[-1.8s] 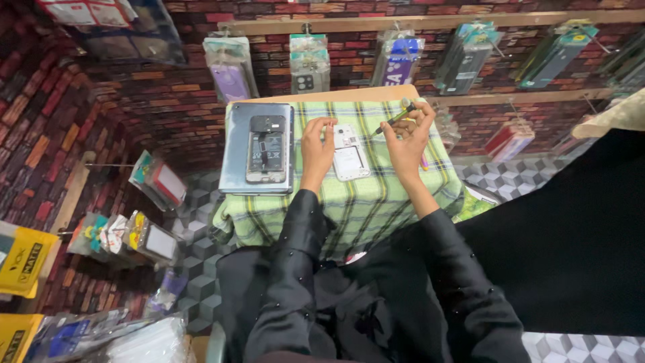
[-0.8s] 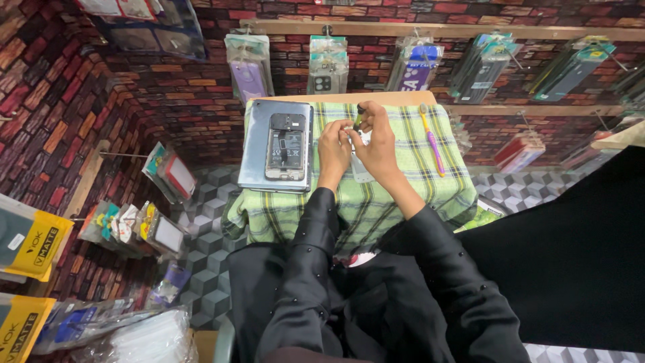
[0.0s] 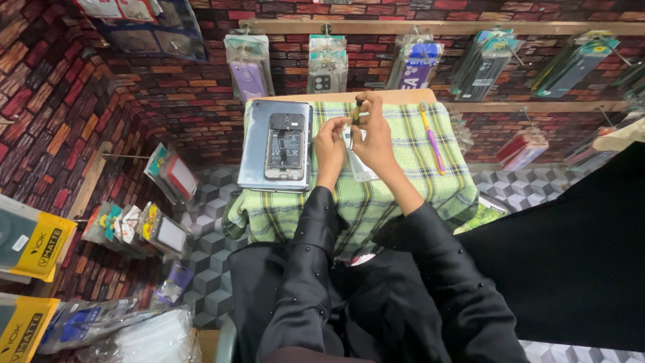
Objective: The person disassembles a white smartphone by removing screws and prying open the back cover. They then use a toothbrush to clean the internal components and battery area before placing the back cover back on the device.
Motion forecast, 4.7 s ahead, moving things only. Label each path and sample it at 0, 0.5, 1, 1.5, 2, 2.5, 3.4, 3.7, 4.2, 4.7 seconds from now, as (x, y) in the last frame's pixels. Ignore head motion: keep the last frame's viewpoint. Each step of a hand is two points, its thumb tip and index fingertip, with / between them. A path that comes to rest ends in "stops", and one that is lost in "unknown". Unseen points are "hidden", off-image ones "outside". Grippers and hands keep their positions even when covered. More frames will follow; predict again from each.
black and yellow-green screwdriver: (355, 119) (356, 118) (355, 118) (355, 121) (356, 119) (358, 120) (380, 109) (412, 116) (415, 122) (415, 123)
left hand: (334, 135)/(345, 119) (334, 135)/(345, 119) (335, 135)/(345, 119) (335, 133)/(345, 119) (336, 134)/(347, 118) (337, 133)/(346, 118) (354, 132)/(355, 127) (360, 133)/(358, 129) (379, 141)/(380, 136) (392, 143)/(388, 140)
right hand: (353, 128)/(361, 95) (354, 124)/(364, 92) (349, 125)/(363, 97) (356, 124)/(362, 99) (356, 127)/(361, 98) (357, 127)/(366, 99) (379, 115)/(404, 88) (406, 119)/(438, 101) (413, 121)/(443, 110) (417, 120)/(448, 113)

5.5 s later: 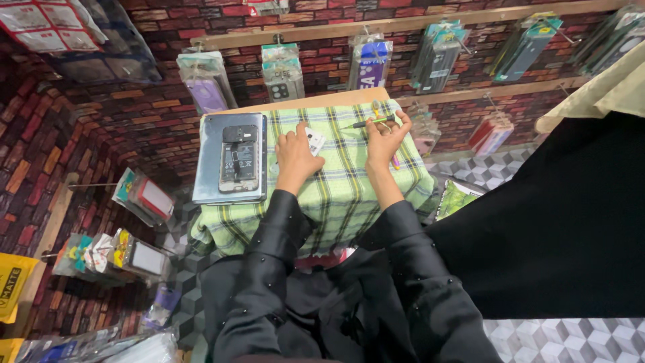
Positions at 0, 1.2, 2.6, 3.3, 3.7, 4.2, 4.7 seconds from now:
black and yellow-green screwdriver: (370, 122) (350, 128) (325, 137) (327, 137) (323, 135) (320, 135) (318, 139)
left hand: (317, 160)/(304, 123) (311, 160)/(321, 140) (305, 160)/(316, 138) (307, 158)/(317, 140) stops
right hand: (368, 122)/(397, 110) (346, 124)/(353, 107) (316, 137)/(320, 116) (318, 137)/(323, 117) (316, 136)/(319, 113) (313, 139)/(322, 115) (314, 147)/(323, 120)

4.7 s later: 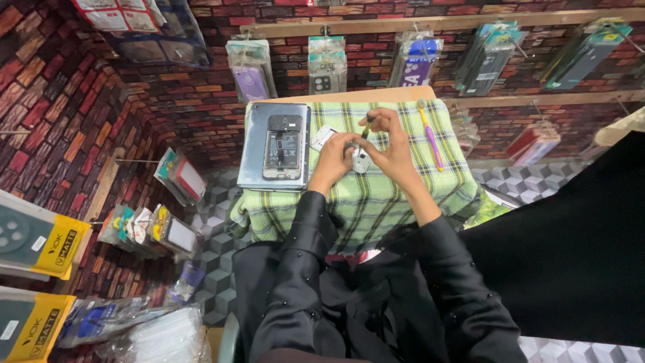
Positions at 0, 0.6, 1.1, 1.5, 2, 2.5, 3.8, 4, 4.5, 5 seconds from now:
black and yellow-green screwdriver: (365, 133) (367, 131) (367, 129) (395, 123) (410, 123) (412, 128) (389, 133) (381, 133) (372, 137) (370, 138)
right hand: (359, 140)/(372, 114) (365, 138)/(377, 110) (363, 141)/(378, 108) (391, 131)/(419, 103) (402, 132)/(430, 109) (409, 132)/(437, 114) (376, 142)/(402, 114) (370, 145)/(392, 115) (363, 146)/(380, 116) (360, 149)/(377, 119)

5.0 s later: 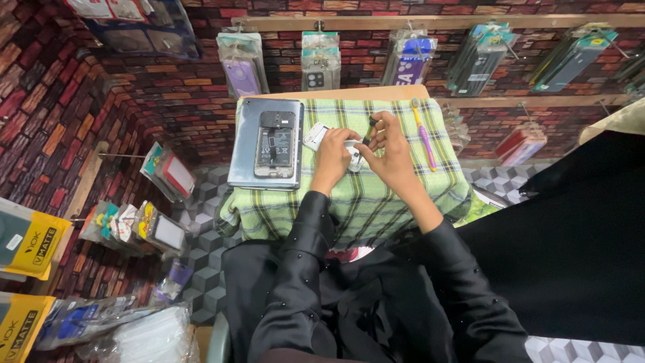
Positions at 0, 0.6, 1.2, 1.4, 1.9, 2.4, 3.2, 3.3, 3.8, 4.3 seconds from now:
black and yellow-green screwdriver: (368, 136) (368, 140) (362, 140) (361, 143) (363, 141) (366, 141) (369, 141) (369, 141) (371, 142) (392, 129)
right hand: (357, 147)/(375, 117) (358, 148)/(377, 120) (361, 144)/(367, 118) (361, 148)/(364, 121) (363, 151)/(368, 120) (359, 147)/(377, 118) (365, 147)/(379, 120) (367, 148)/(380, 122) (369, 149)/(381, 125) (393, 134)/(414, 112)

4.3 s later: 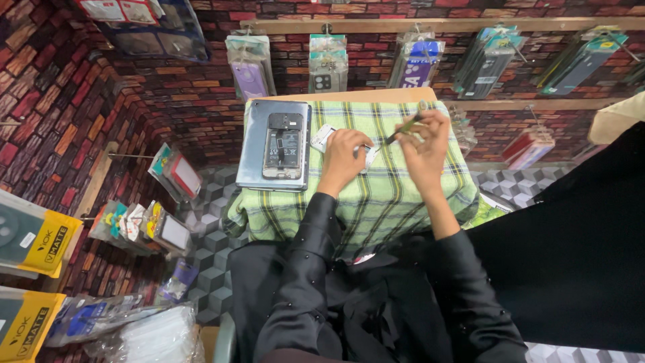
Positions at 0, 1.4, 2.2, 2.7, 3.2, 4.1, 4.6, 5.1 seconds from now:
black and yellow-green screwdriver: (400, 131) (414, 132) (394, 124) (393, 119) (393, 123) (401, 126) (400, 131) (402, 131)
left hand: (362, 147)/(369, 146) (363, 135)/(372, 135) (364, 135)/(370, 138) (347, 129)/(353, 127) (350, 131)/(353, 130) (354, 137)/(355, 137) (366, 149)/(369, 146) (366, 151)/(369, 147)
right hand: (400, 137)/(422, 115) (412, 131)/(443, 113) (386, 128)/(408, 106) (389, 126)/(403, 101) (379, 128)/(401, 107) (388, 130)/(412, 111) (392, 135)/(414, 117) (393, 138)/(419, 117)

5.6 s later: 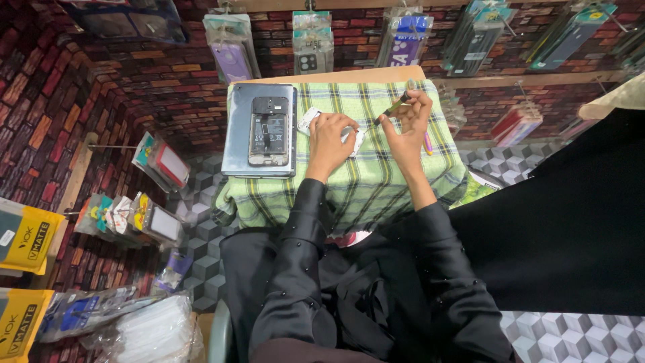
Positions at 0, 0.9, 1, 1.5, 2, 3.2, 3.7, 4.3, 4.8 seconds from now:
white smartphone: (331, 132) (339, 127) (340, 129) (343, 130) (342, 130) (352, 127) (343, 114) (345, 108) (346, 110)
black and yellow-green screwdriver: (391, 110) (394, 107) (397, 107) (414, 109) (407, 114) (417, 114) (422, 102) (400, 117) (400, 117)
left hand: (353, 132)/(356, 129) (359, 143)/(362, 125) (357, 145)/(363, 123) (364, 134)/(340, 110) (372, 151)/(352, 117) (344, 125)/(330, 110) (329, 112)/(318, 107) (336, 119)/(336, 105) (336, 118)/(335, 100)
right hand: (379, 117)/(408, 93) (385, 117)/(416, 88) (388, 116)/(422, 89) (403, 111)/(441, 94) (414, 104)/(432, 93) (424, 106)/(430, 100) (418, 105)/(428, 97) (362, 125)/(358, 105) (342, 156)/(338, 119)

